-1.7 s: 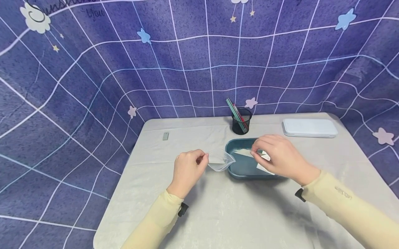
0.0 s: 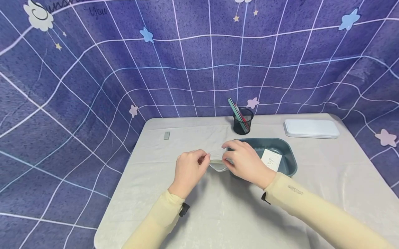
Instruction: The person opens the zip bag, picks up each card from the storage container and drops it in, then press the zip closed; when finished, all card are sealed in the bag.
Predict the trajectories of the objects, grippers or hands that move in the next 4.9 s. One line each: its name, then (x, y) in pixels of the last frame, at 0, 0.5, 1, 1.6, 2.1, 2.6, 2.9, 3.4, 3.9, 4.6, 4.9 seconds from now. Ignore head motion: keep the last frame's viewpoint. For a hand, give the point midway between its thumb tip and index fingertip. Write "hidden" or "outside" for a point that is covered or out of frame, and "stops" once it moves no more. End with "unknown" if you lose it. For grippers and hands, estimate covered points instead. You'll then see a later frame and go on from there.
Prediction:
white paper card: (271, 160) (271, 160) (271, 160) (271, 160) (271, 160) (268, 162) (268, 162) (267, 162) (266, 162) (265, 155) (263, 149)
right hand: (220, 161) (220, 161) (219, 161) (233, 153) (258, 147) (266, 155) (266, 160) (265, 159) (261, 157) (263, 146) (263, 147)

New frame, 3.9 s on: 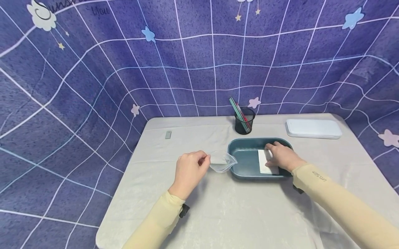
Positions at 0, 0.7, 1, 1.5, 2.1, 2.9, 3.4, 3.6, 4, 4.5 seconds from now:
white paper card: (267, 162) (266, 155) (263, 149) (256, 150) (255, 156) (226, 160) (221, 160) (220, 161) hidden hidden
right hand: (262, 157) (265, 146) (264, 147) (258, 151) (245, 157) (229, 162) (221, 160) (222, 160) (224, 161) (225, 162)

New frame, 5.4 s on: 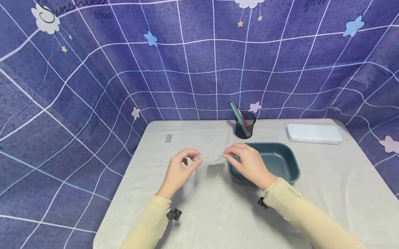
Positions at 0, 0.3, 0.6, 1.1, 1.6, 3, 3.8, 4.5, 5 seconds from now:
clear plastic zip bag: (213, 159) (209, 161) (209, 161) (210, 168) (210, 169) (209, 172) (209, 174) (209, 168) (211, 168)
white paper card: hidden (215, 165) (215, 165) (216, 176) (216, 176) (216, 177) (217, 178) (215, 174) (216, 174)
left hand: (197, 158) (193, 156) (192, 153) (193, 151) (192, 152) (194, 154) (196, 156) (193, 153) (194, 151)
right hand: (219, 156) (217, 154) (218, 152) (219, 152) (219, 152) (198, 155) (199, 156) (209, 154) (219, 153)

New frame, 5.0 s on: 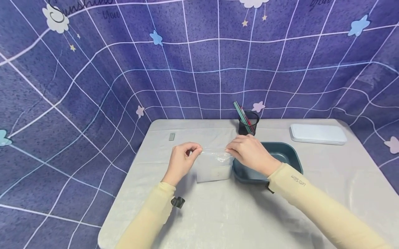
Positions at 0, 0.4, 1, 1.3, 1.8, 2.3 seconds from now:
clear plastic zip bag: (214, 166) (215, 168) (215, 166) (212, 167) (209, 173) (208, 166)
white paper card: (219, 172) (219, 173) (219, 173) (215, 174) (214, 182) (214, 175)
left hand: (197, 149) (198, 150) (196, 151) (193, 153) (191, 154) (192, 143)

